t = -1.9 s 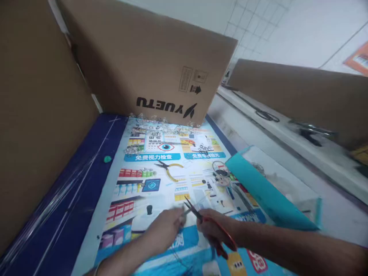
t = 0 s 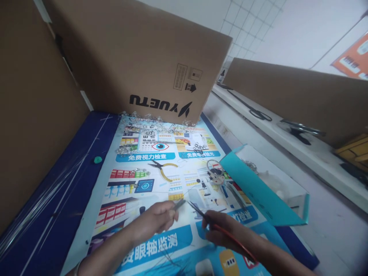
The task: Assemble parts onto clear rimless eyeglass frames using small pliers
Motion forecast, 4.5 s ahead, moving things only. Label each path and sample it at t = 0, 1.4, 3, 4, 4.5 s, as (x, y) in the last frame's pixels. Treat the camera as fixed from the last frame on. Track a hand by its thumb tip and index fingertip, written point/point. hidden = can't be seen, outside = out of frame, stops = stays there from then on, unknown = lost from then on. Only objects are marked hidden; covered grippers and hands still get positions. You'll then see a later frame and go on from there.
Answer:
red-handled scissors: (216, 228) hidden (247, 230) stops
bundle of thin metal strips: (177, 206) (146, 178) (165, 192) (170, 195) (171, 198)
left hand: (177, 208)/(177, 221) (152, 184)/(155, 182) (169, 195)/(172, 199) (174, 199)/(174, 205) (172, 203)/(175, 206)
right hand: (209, 237)/(206, 232) (189, 193)/(185, 194) (216, 164)/(214, 166) (210, 179)/(208, 182) (207, 181)/(206, 184)

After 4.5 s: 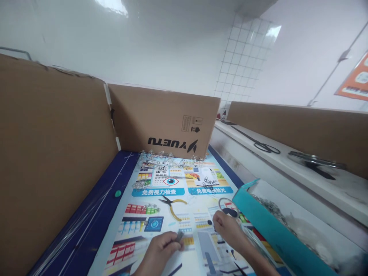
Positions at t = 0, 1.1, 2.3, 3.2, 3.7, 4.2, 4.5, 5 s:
bundle of thin metal strips: (179, 238) (175, 234) (168, 229) (165, 224) (148, 203) (127, 195) (123, 193) (104, 187)
left hand: (179, 244)/(182, 249) (180, 241)/(178, 239) (173, 235)/(170, 229) (170, 228)/(169, 224) (154, 208)/(154, 204) (133, 196)/(133, 191) (130, 196)/(130, 192) (113, 191)/(114, 186)
right hand: (219, 223)/(217, 226) (234, 211)/(235, 217) (264, 265)/(264, 268) (259, 245)/(261, 253) (225, 267)/(223, 274) (181, 231)/(180, 235) (170, 245)/(165, 249) outside

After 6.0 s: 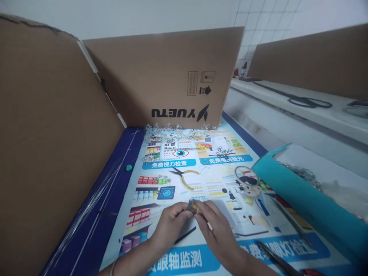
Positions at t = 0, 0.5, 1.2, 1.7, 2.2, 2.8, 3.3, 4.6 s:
bundle of thin metal strips: (191, 208) (190, 207) (192, 215) (187, 208) (189, 210) (180, 200) (184, 203) (185, 206)
left hand: (191, 212)/(196, 212) (191, 213)/(196, 216) (196, 218)/(199, 226) (193, 211)/(195, 214) (196, 215)/(196, 221) (185, 203)/(186, 205) (187, 209)/(189, 212) (187, 212)/(191, 214)
right hand: (199, 215)/(193, 200) (199, 214)/(193, 201) (197, 212)/(199, 219) (203, 203)/(200, 211) (205, 201)/(204, 206) (200, 212)/(196, 208) outside (211, 269)/(211, 274)

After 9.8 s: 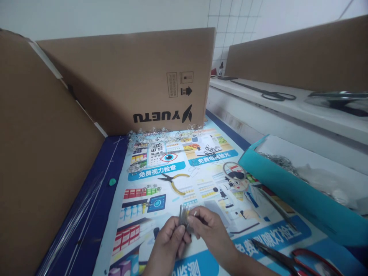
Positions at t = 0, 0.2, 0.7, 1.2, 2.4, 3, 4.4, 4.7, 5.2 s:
left hand: (186, 223)/(187, 235) (187, 223)/(186, 235) (183, 222)/(186, 237) (186, 225)/(188, 239) stops

